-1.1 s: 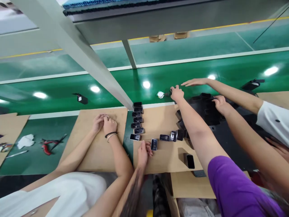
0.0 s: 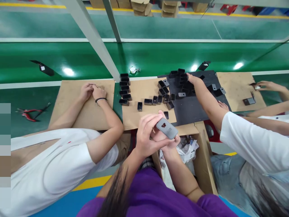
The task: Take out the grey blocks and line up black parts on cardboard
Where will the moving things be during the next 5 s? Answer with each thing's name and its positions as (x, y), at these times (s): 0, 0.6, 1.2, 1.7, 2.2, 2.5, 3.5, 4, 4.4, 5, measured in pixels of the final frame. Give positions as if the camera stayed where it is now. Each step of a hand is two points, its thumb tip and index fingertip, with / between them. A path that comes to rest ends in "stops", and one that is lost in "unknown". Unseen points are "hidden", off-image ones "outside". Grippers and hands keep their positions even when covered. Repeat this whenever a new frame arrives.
grey hollow casing: (166, 128) (164, 129) (151, 100) (135, 82) (138, 82) stops
bunch of two grey casings: (144, 104) (144, 104) (144, 104) (144, 104) (144, 104) (144, 104) (143, 103) (146, 104) (141, 111) (144, 119)
bunch of three grey casings: (160, 99) (160, 99) (160, 99) (160, 99) (160, 99) (160, 99) (160, 99) (156, 101) (154, 109) (157, 109)
left hand: (174, 139)/(164, 117) (172, 139)/(160, 119) (147, 134)/(138, 121) (141, 143)/(139, 134) (145, 112)/(144, 103) (150, 110)/(149, 103) (141, 107)/(140, 107) (142, 108)/(144, 103) (139, 114)/(141, 113) (141, 117)/(141, 118)
right hand: (174, 133)/(159, 113) (171, 132)/(153, 114) (148, 106)/(151, 92) (141, 85)/(134, 76) (160, 87)/(162, 81) (170, 88)/(171, 82) (163, 101)/(161, 101) (156, 101)/(157, 98) (156, 107)/(153, 101) (158, 112)/(160, 102)

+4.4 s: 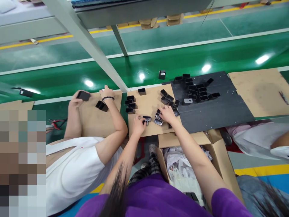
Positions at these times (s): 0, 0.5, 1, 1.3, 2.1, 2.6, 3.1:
bunch of two grey casings: (146, 119) (147, 128) (141, 151) (132, 186) (141, 193) (144, 200) (149, 215)
bunch of three grey casings: (159, 117) (161, 117) (180, 174) (188, 208) outside outside (213, 216)
right hand: (161, 114)/(158, 108) (162, 120)/(164, 110) (189, 172)/(173, 153) (187, 188)/(165, 174) (196, 205)/(179, 205) (199, 212)/(180, 210) outside/(193, 191)

